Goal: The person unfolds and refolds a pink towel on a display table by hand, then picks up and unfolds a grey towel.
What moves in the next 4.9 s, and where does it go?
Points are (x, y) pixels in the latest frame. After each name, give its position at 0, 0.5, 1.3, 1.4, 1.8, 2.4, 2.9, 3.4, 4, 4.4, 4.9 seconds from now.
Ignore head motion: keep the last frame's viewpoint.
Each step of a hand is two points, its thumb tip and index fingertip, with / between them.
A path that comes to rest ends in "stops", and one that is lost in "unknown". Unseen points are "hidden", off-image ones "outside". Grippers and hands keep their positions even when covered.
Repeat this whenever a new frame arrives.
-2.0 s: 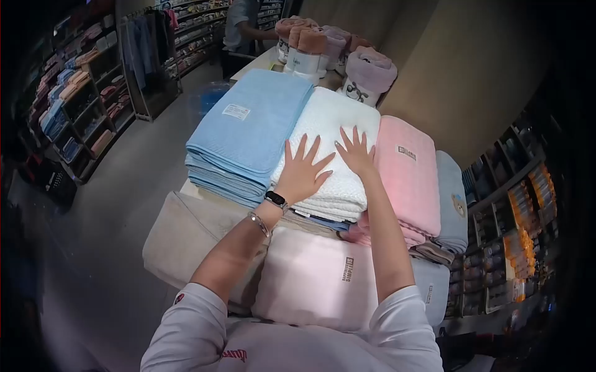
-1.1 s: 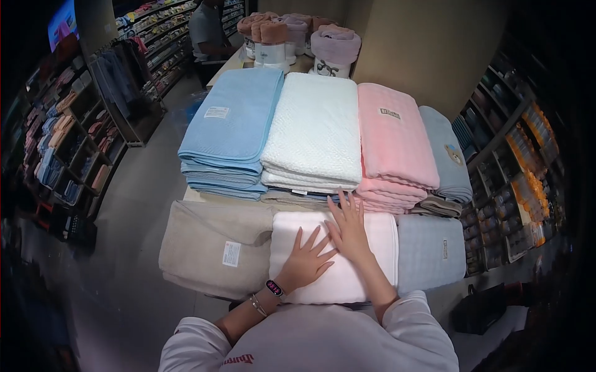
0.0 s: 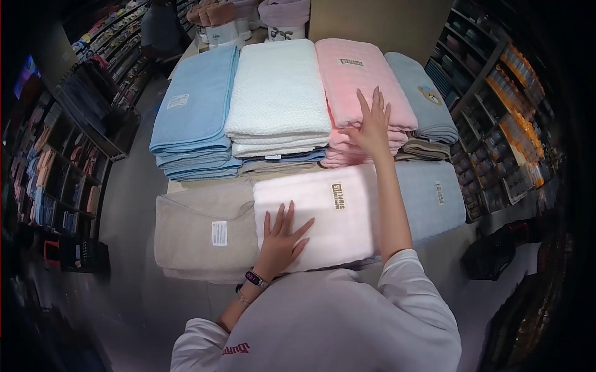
pink towel with white trim: (363, 82) (365, 79) (338, 191) (338, 193) (334, 198) (334, 199) (333, 197) (333, 196) (335, 194) (337, 199) (343, 203)
left hand: (306, 240)/(313, 221) (306, 241)/(311, 223) (279, 200)/(300, 191) (299, 213)/(302, 200) (300, 213)/(299, 202) (302, 215)/(296, 201) (217, 227)/(214, 220) (256, 202)/(253, 184) (331, 212)/(329, 183) (316, 219)/(308, 196) (314, 233)/(305, 204)
right hand: (350, 125)/(363, 90) (381, 96)/(387, 87) (447, 241)/(424, 249) (464, 219)/(449, 250) (351, 198)/(372, 226) (325, 192)/(340, 213) (320, 193)/(333, 214) (324, 189)/(342, 208) (331, 183)/(341, 205) (385, 216)/(387, 212) (385, 227)/(388, 211)

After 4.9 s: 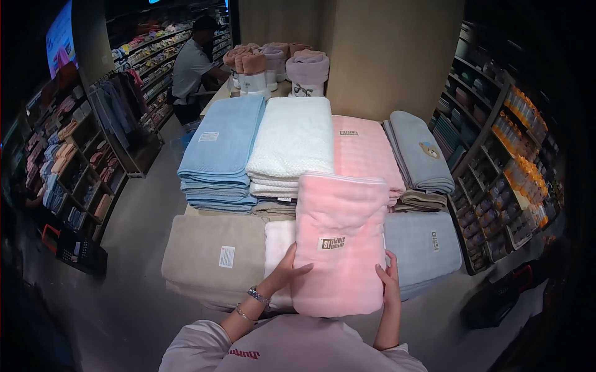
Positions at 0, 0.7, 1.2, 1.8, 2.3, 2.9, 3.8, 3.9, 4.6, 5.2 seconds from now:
pink towel with white trim: (341, 245) (349, 257) (311, 258) (296, 248) (304, 246) (303, 252) (279, 253) (275, 251) (271, 256) (271, 257)
left hand: (312, 266)/(307, 241) (325, 276)/(319, 259) (236, 263)/(256, 254) (226, 252)/(215, 237) (255, 249)/(239, 226) (278, 264)/(286, 242) (210, 214)/(209, 204) (218, 214)/(215, 205) (216, 222)/(216, 225) (217, 220)/(218, 226)
right hand: (376, 265)/(381, 253) (385, 269)/(392, 260) (274, 311)/(260, 286) (324, 253)/(330, 234) (336, 251)/(345, 231) (339, 249)/(347, 231) (344, 213)/(350, 212) (336, 214)/(342, 211) (333, 224)/(341, 218) (332, 223)/(337, 214)

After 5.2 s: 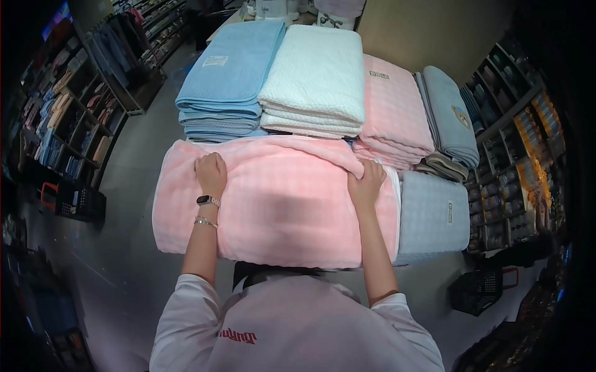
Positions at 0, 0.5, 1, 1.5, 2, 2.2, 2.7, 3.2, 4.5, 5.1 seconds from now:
pink towel with white trim: (279, 203) (277, 208) (272, 214) (264, 213) (250, 212) (251, 211) (259, 208) stops
left hand: (219, 157)/(220, 163) (215, 209)/(214, 210) (183, 224)/(179, 211) (186, 235)/(190, 216) (174, 240)/(167, 220) (177, 241)/(173, 220) (183, 238)/(179, 215) (188, 234)/(184, 211) (191, 228)/(189, 207) (188, 229)/(188, 207)
right hand: (352, 171)/(360, 161) (374, 224)/(374, 208) (398, 247)/(392, 232) (359, 171)/(363, 167) (353, 197)/(364, 186) (350, 199)/(367, 175) (357, 169)/(360, 168) (353, 176)/(354, 177) (396, 148)/(399, 149) (379, 209)/(381, 194)

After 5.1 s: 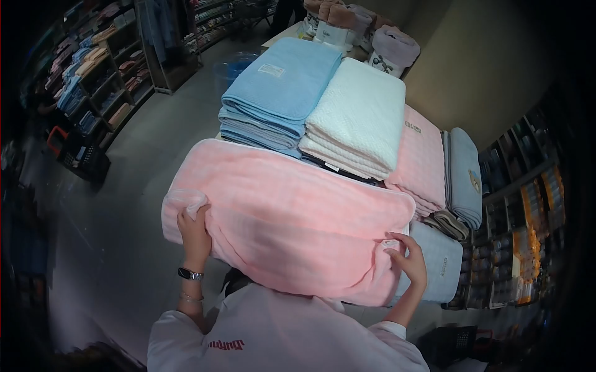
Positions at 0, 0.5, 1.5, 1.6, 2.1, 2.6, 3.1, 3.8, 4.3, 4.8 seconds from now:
pink towel with white trim: (284, 223) (292, 226) (315, 254) (304, 233) (296, 223) (294, 224) (290, 223) (282, 230) (279, 230) (279, 223)
left hand: (201, 225)/(207, 204) (174, 222)/(177, 201) (88, 182)/(81, 177) (130, 135)/(116, 135) (207, 146)/(199, 145) (208, 146)/(199, 144) (201, 153)/(194, 151) (178, 172)/(178, 163) (181, 181)/(187, 172) (202, 146)/(198, 156)
right hand: (389, 251)/(393, 238) (411, 241)/(413, 239) (466, 258)/(457, 256) (451, 223)/(442, 231) (403, 206)/(404, 210) (399, 209)/(407, 206) (393, 294)/(401, 283) (410, 279)/(418, 267) (397, 276)/(402, 263) (406, 268)/(414, 256)

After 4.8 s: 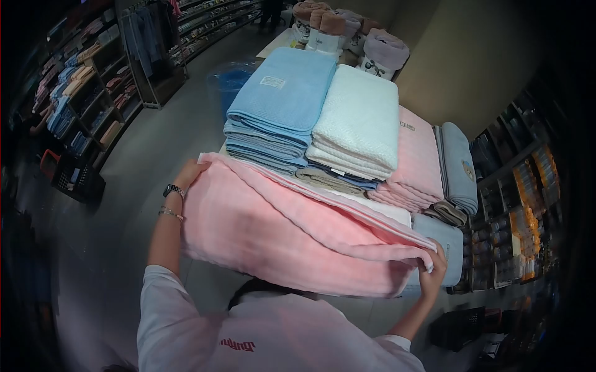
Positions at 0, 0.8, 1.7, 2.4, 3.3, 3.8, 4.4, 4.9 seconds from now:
pink towel with white trim: (298, 231) (276, 220) (306, 146) (306, 161) (316, 231) (320, 232) (327, 229) (302, 228)
left hand: (210, 161)/(206, 171) (114, 172)/(119, 153) (144, 63)/(151, 43) (121, 75)/(130, 63) (229, 158)/(228, 148) (379, 254)/(395, 238) (368, 254)/(381, 240) (315, 214)/(330, 217)
right hand: (417, 257)/(422, 246) (512, 258)/(512, 247) (530, 216)/(529, 204) (540, 225)/(539, 219) (425, 230)/(439, 229) (399, 299)/(395, 293) (397, 276)/(409, 268) (312, 297)/(309, 270)

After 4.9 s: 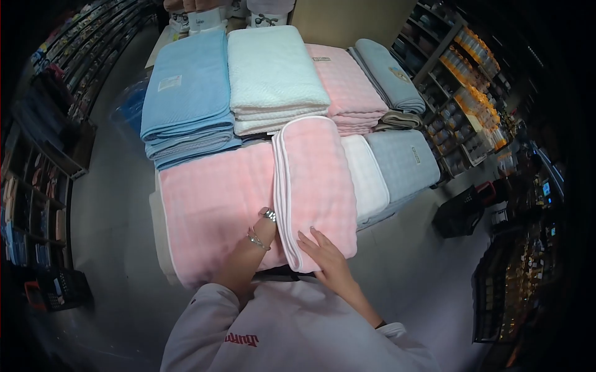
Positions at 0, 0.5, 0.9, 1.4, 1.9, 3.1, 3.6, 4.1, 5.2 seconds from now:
pink towel with white trim: (270, 205) (269, 207) (264, 211) (260, 203) (253, 207) (255, 213) (254, 214) (253, 217) (202, 228)
left hand: (275, 185)/(290, 180) (249, 152)/(263, 148) (265, 150)/(260, 133) (255, 155)/(254, 139) (293, 178)/(292, 155) (302, 192)/(293, 166) (292, 191)/(286, 166) (247, 189)/(246, 165) (162, 211)/(158, 205)
right hand: (319, 263)/(301, 241) (313, 275)/(292, 261) (304, 274)/(283, 259) (290, 271)/(274, 250) (305, 197)/(304, 175) (309, 204)/(309, 180) (341, 207)/(332, 205) (300, 219)/(294, 208) (188, 266)/(177, 234)

